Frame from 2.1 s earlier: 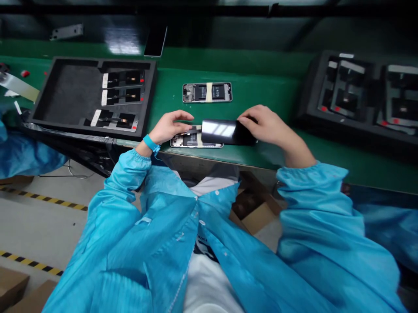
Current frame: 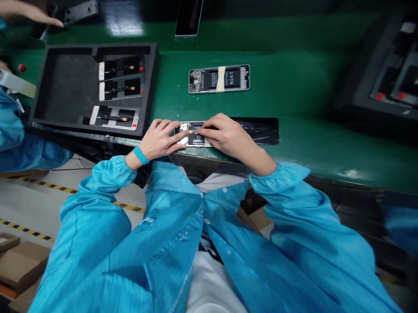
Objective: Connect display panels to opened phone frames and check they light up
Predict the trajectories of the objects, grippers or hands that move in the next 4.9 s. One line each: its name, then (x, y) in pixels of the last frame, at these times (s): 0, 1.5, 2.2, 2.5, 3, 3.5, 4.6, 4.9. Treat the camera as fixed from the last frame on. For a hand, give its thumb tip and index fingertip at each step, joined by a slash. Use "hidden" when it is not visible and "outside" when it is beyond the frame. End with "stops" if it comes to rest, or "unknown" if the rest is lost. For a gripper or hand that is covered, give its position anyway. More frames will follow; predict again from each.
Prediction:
black phone display panel: (250, 131) (250, 131) (250, 132) (249, 132) (250, 132) (249, 133) (241, 129) (241, 130)
left hand: (185, 147)/(189, 132) (184, 141)/(189, 133) (184, 142)/(189, 132) (184, 141)/(190, 133) (183, 141)/(188, 133) (184, 144)/(190, 134) (184, 146)/(188, 128) (196, 149)/(206, 119)
right hand: (201, 134)/(194, 134) (202, 134)/(197, 135) (202, 135)/(195, 134) (202, 134)/(195, 134) (201, 134)/(195, 135) (201, 136)/(194, 133) (238, 144)/(246, 108) (240, 146)/(241, 115)

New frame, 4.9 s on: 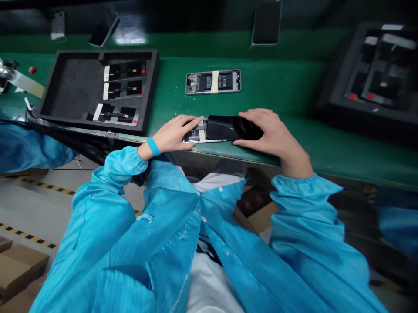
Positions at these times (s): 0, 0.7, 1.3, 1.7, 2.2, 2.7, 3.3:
black phone display panel: (234, 128) (236, 129) (244, 128) (247, 127) (245, 127) (244, 128) (236, 129)
left hand: (193, 146)/(202, 118) (193, 145)/(205, 113) (192, 144)/(201, 117) (191, 144)/(199, 115) (190, 143)/(199, 116) (191, 144)/(199, 121) (192, 119)/(188, 125)
right hand: (233, 143)/(234, 115) (230, 147)/(229, 119) (250, 149)/(267, 112) (250, 148)/(264, 114) (250, 149)/(263, 115) (250, 149)/(263, 116) (249, 143)/(245, 129)

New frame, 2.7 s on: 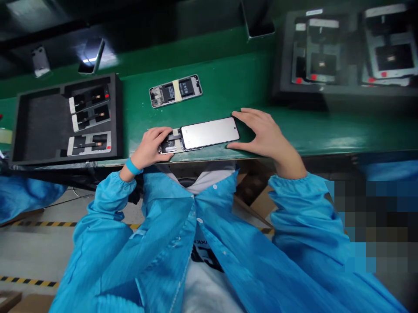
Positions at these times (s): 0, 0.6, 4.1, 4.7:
black phone display panel: (210, 133) (203, 135) (91, 145) (91, 145)
black phone display panel: (391, 42) hidden (135, 172) (207, 132)
left hand: (171, 155)/(173, 131) (165, 131)/(165, 136) (173, 137)/(190, 142) (169, 132)/(166, 131)
right hand: (225, 147)/(228, 114) (223, 142)/(217, 129) (180, 144)/(184, 147) (210, 116)/(214, 114)

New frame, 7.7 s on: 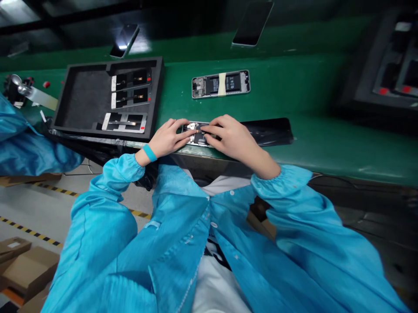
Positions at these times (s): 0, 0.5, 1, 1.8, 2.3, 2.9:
black phone display panel: (263, 133) (255, 132) (252, 133) (262, 132) stops
left hand: (189, 139)/(196, 131) (202, 148)/(213, 123) (200, 148)/(212, 120) (200, 147)/(206, 121) stops
right hand: (205, 135)/(199, 129) (254, 148)/(250, 115) (240, 149)/(242, 119) (264, 150)/(278, 110) (263, 149)/(277, 106) (263, 150)/(269, 115)

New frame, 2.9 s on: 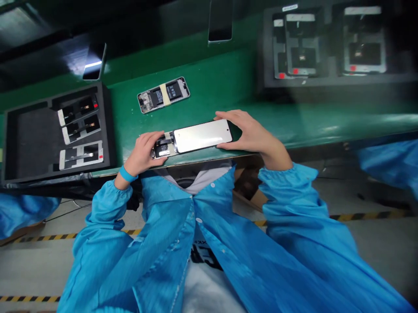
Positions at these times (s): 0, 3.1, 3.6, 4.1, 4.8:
black phone display panel: (203, 136) (83, 156) (86, 154) stops
black phone display panel: (364, 40) (364, 7) (161, 176) (198, 134) (209, 132)
left hand: (166, 157)/(164, 133) (100, 149)/(96, 135) unknown
right hand: (216, 145)/(211, 114) (393, 12)/(365, 44) (181, 173)/(179, 155) (213, 121)/(221, 124) (207, 121)/(210, 113)

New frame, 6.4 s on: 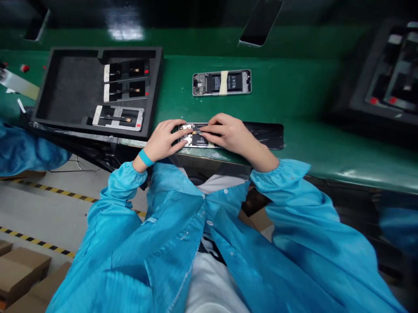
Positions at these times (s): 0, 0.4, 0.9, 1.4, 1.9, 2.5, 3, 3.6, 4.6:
left hand: (186, 141)/(191, 131) (187, 143)/(194, 133) (183, 139)/(187, 122) (198, 151)/(201, 120) (197, 148)/(211, 118) (197, 148)/(205, 121) (196, 147)/(204, 119) (196, 147)/(203, 120) (203, 145)/(200, 134)
right hand: (202, 135)/(197, 131) (201, 135)/(196, 130) (195, 141)/(189, 131) (200, 143)/(196, 120) (251, 153)/(253, 116) (262, 152)/(262, 129) (261, 152)/(275, 114) (264, 152)/(272, 118) (263, 148)/(265, 126)

